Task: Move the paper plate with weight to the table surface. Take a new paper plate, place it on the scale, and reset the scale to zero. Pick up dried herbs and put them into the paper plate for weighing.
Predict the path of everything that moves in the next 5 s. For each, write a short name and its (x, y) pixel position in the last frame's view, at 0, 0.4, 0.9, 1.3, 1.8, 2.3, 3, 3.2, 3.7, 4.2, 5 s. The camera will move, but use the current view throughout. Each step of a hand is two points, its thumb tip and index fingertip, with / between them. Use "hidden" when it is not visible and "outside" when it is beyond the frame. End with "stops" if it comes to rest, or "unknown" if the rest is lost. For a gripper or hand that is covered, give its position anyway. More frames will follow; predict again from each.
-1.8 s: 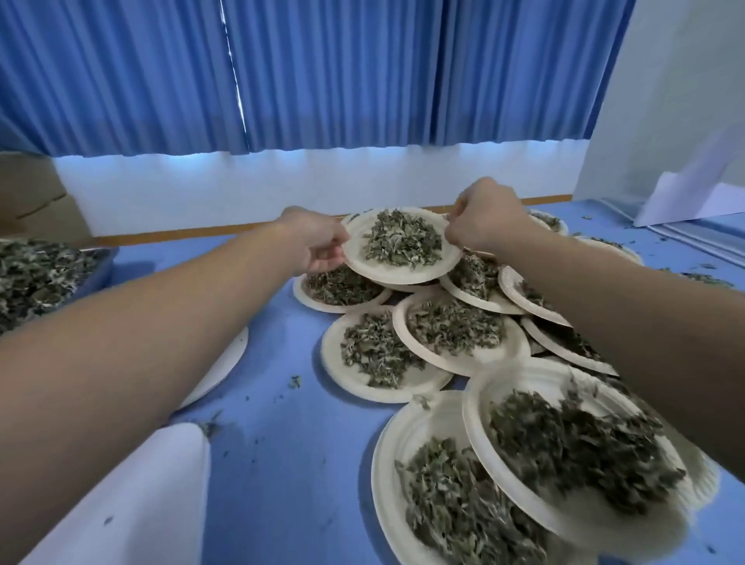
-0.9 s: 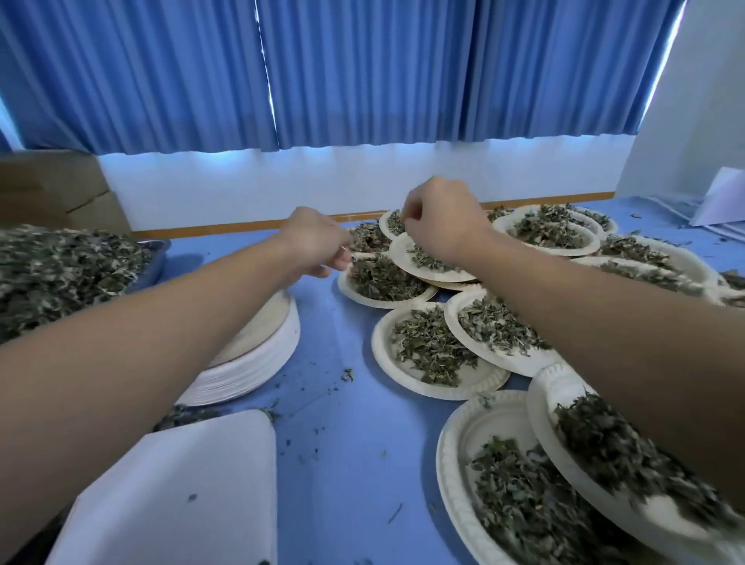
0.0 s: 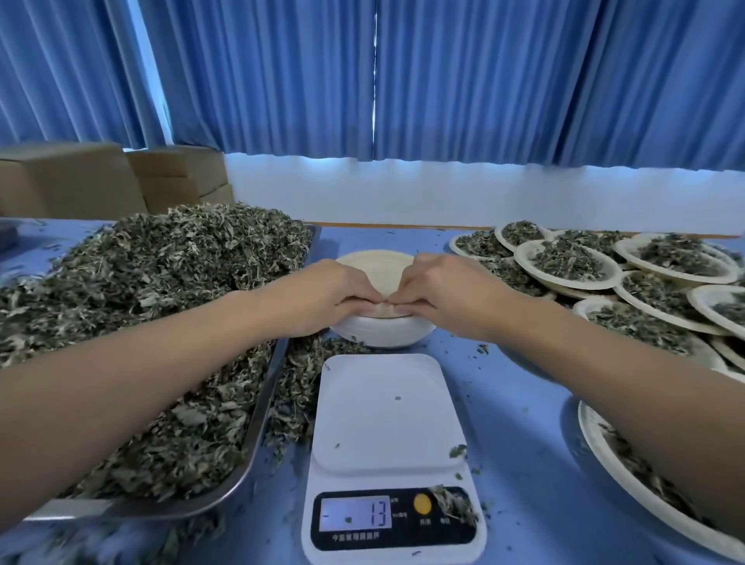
beige paper plate: (380, 280) (383, 268) (384, 309) (387, 403) stops
handful of dried herbs: hidden hidden hidden hidden (249, 345) (231, 307) (385, 395) (395, 402) stops
left hand: (375, 307)/(389, 307) (377, 283)/(377, 282) (375, 312)/(368, 298) (254, 357)/(255, 325) (248, 373)/(263, 337) (230, 325)/(239, 305) (373, 383)/(385, 342) (307, 346)/(327, 314) (252, 373)/(263, 344) (252, 364)/(257, 351) (272, 346)/(286, 318)
right hand: (391, 302)/(376, 305) (405, 277)/(393, 277) (446, 307)/(438, 299) (452, 332)/(452, 359) (467, 329)/(459, 361) (472, 327)/(461, 355) (472, 330)/(463, 360) (473, 330)/(469, 367) (468, 332)/(459, 363) stops

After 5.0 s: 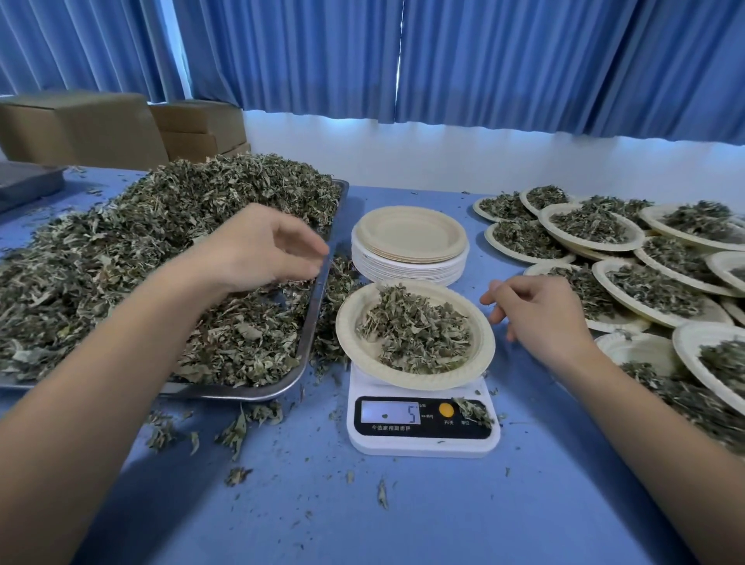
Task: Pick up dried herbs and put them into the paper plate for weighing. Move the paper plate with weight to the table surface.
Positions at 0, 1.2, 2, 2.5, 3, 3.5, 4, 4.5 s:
beige paper plate: (416, 333) (416, 333) (416, 333) (421, 325) (516, 250) (472, 171) (432, 207) (437, 204)
handful of dried herbs: (421, 335) (421, 335) (421, 335) (424, 327) (518, 249) (473, 172) (433, 207) (436, 202)
left hand: (318, 277)/(330, 253) (337, 248)/(335, 232) (300, 260)/(306, 262) (375, 292)/(375, 277) (462, 218)/(461, 215) (425, 155)/(427, 160) (402, 201)/(399, 201) (388, 187)/(386, 193)
right hand: (496, 278)/(484, 302) (495, 277)/(484, 302) (490, 276)/(479, 303) (476, 298)/(475, 299) (568, 242)/(569, 248) (523, 165)/(525, 167) (467, 198)/(468, 193) (459, 192)/(453, 195)

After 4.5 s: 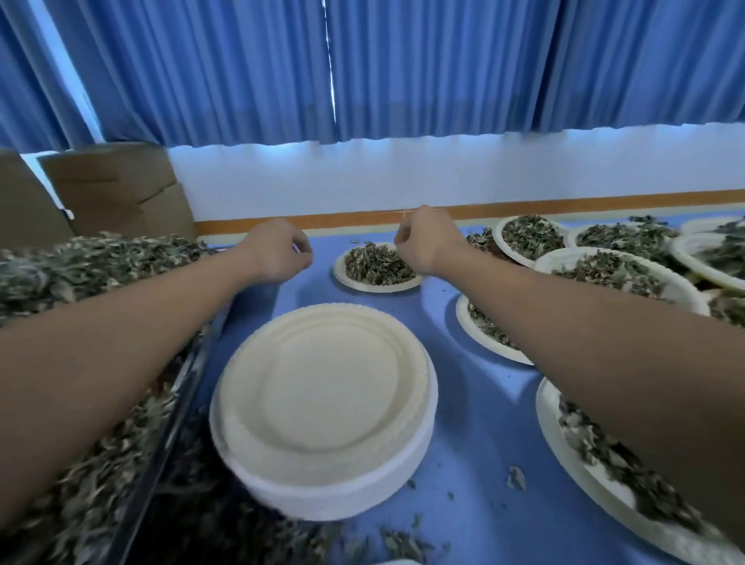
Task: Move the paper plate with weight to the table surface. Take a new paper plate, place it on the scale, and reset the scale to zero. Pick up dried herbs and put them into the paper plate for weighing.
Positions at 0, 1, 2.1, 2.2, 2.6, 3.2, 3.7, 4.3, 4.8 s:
beige paper plate: (324, 388) (306, 407) (289, 416) (285, 412) (313, 478) outside stops
handful of dried herbs: hidden hidden hidden hidden hidden hidden outside (81, 468) (34, 431)
left hand: (305, 254)/(305, 262) (291, 467)/(316, 462) (296, 474)/(303, 463) (287, 455)/(285, 449) outside outside/(115, 551) outside outside/(5, 534) outside
right hand: (410, 246)/(403, 250) (331, 473)/(328, 471) (382, 407)/(393, 428) (374, 403)/(386, 417) (441, 421)/(441, 424) (514, 513)/(486, 564) (521, 518)/outside (523, 511)/outside (519, 516)/outside

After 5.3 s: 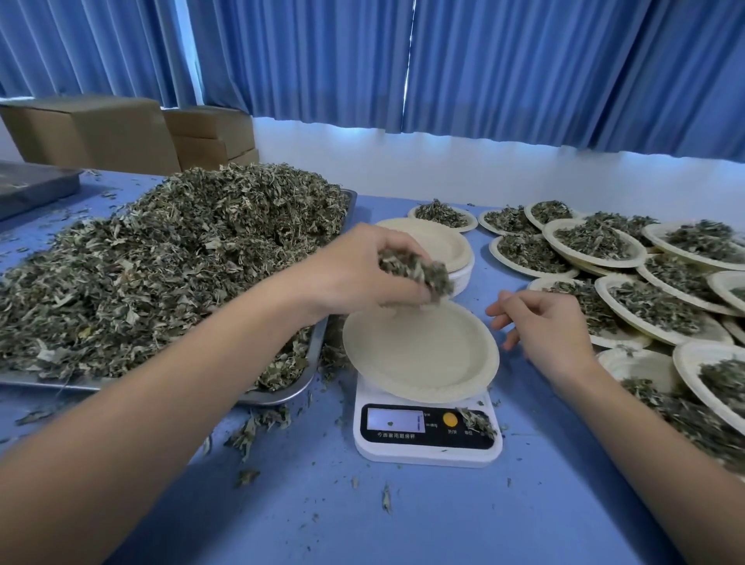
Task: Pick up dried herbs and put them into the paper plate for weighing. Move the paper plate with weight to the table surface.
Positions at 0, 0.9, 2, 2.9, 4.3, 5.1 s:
beige paper plate: (420, 347) (420, 347) (451, 311) (460, 226) (451, 246) (467, 231)
handful of dried herbs: (417, 271) (412, 338) (443, 302) (457, 222) (448, 241) (459, 222)
left hand: (430, 296)/(435, 272) (302, 326)/(311, 317) (401, 268)/(367, 296) (422, 217)/(416, 215) (414, 231)/(419, 228) (434, 248)/(430, 258)
right hand: (505, 289)/(490, 313) (500, 290)/(486, 315) (496, 304)/(495, 308) (494, 212)/(502, 211) (477, 226)/(472, 226) (446, 264)/(439, 263)

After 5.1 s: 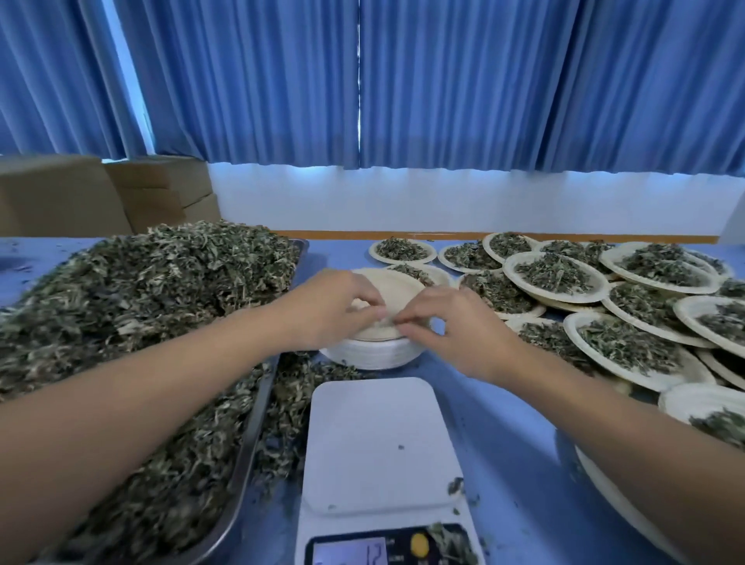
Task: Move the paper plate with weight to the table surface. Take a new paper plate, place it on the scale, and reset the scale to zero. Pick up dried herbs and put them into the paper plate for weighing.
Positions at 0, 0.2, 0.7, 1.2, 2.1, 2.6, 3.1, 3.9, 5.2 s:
beige paper plate: (381, 299) (378, 300) (373, 301) (370, 301) (372, 287) (391, 377) (378, 444) stops
left hand: (387, 310)/(386, 319) (378, 334)/(385, 333) (372, 332)/(379, 327) (367, 319)/(377, 320) (343, 305)/(351, 304) (282, 325)/(285, 304) (248, 415)/(262, 361) (245, 425)/(227, 371) (239, 330)/(212, 291)
right hand: (403, 326)/(396, 325) (402, 331)/(392, 326) (389, 321)/(394, 328) (386, 314)/(399, 317) (409, 277)/(418, 270) (450, 373)/(430, 364) (462, 355)/(455, 385) (461, 375)/(455, 392) (467, 381)/(464, 400)

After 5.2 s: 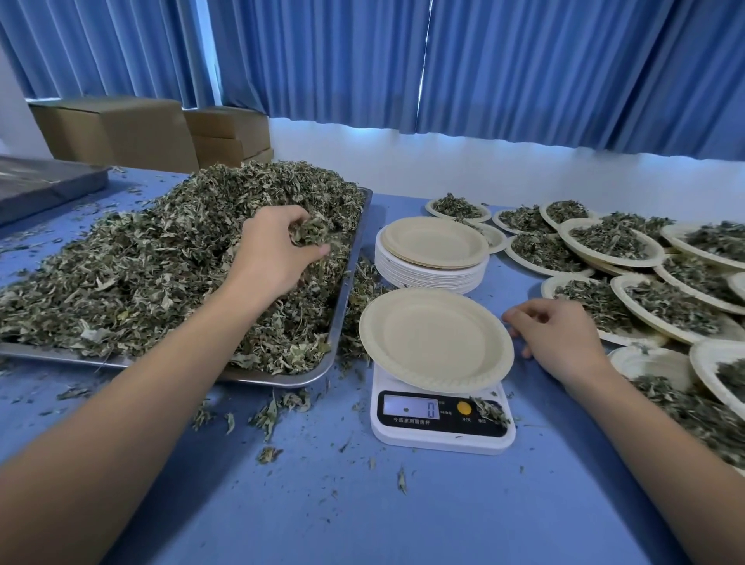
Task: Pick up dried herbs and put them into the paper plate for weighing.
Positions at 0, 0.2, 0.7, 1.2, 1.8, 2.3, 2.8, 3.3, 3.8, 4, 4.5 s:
handful of dried herbs: (310, 231) (318, 211) (428, 329) stops
small clump of dried herbs: hidden hidden hidden hidden (320, 249) (314, 247) (440, 262) (458, 320) stops
left hand: (330, 241)/(309, 209) (343, 220)/(325, 194) (443, 340)/(454, 306) (334, 273)/(351, 244) (318, 259)/(329, 234) (302, 254)/(318, 231) (446, 275)/(459, 265) (338, 242)/(350, 237) (324, 303)/(319, 292) (326, 286)/(323, 266) (376, 278)/(371, 289)
right hand: (512, 312)/(507, 327) (511, 312)/(507, 328) (510, 314)/(507, 331) (507, 312)/(505, 333) (507, 313)/(505, 333) (506, 313)/(504, 332) (508, 312)/(505, 330) (508, 312)/(506, 332) (506, 311)/(504, 332) (506, 310)/(503, 330) (482, 310)/(488, 324)

